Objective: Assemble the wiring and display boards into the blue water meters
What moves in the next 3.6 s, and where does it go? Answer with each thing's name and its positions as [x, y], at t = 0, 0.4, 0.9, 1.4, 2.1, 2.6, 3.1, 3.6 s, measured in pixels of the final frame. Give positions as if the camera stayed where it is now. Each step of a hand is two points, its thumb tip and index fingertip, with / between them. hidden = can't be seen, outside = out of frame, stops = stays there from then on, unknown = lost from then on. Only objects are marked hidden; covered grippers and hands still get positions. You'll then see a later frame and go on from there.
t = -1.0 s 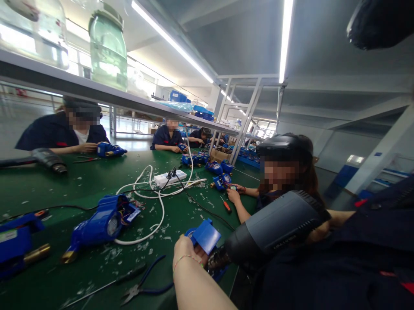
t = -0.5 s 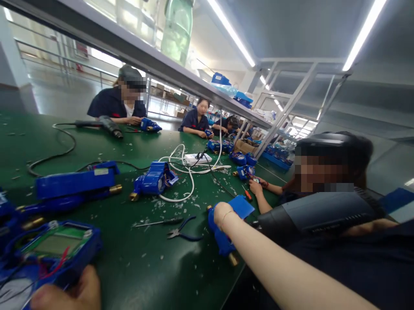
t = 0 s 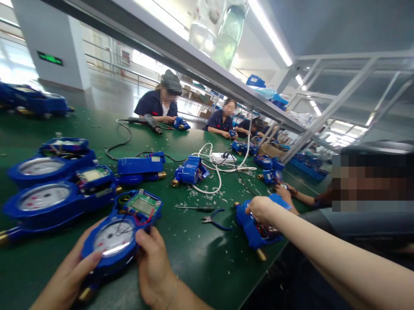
blue water meter with open display board and wiring: [122, 232] [124, 233] [106, 239] [107, 245] [109, 245] [109, 248] [114, 250] [112, 253]
left hand: [114, 234]/[116, 217] [105, 257]/[109, 217] [74, 257]/[90, 226] [70, 272]/[96, 228] [70, 273]/[100, 226] [71, 283]/[98, 229] [83, 291]/[101, 230] [80, 294]/[99, 230]
right hand: [139, 232]/[139, 221] [137, 236]/[135, 220] [132, 233]/[138, 219] [132, 235]/[149, 210] [151, 221]/[154, 212] [150, 226]/[153, 211] [153, 228]/[153, 209] [153, 231]/[152, 208]

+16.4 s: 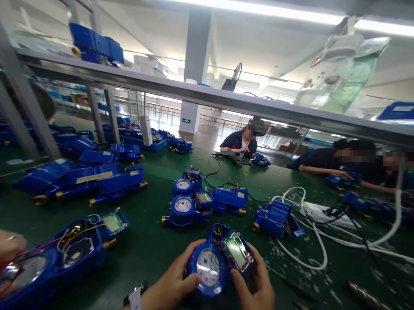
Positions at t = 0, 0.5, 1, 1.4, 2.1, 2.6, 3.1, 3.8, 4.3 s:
blue water meter with open display board and wiring: [217, 261] [219, 264] [218, 263] [219, 263] outside outside outside outside outside
left hand: [198, 276]/[207, 242] [200, 278]/[209, 243] [198, 272]/[205, 240] [213, 279]/[210, 232] outside outside outside outside outside
right hand: [236, 262]/[246, 245] [241, 271]/[255, 255] [239, 285]/[246, 251] [275, 287]/[255, 265] [247, 290]/[242, 288] outside outside outside outside

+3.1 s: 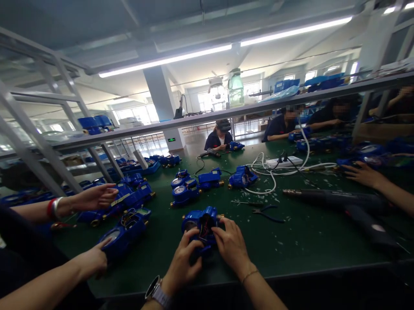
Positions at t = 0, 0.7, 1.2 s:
left hand: [197, 257]/[204, 248] [190, 250]/[194, 258] [194, 224]/[198, 214]
right hand: [217, 233]/[210, 230] [200, 223]/[201, 227] [199, 219]/[199, 229]

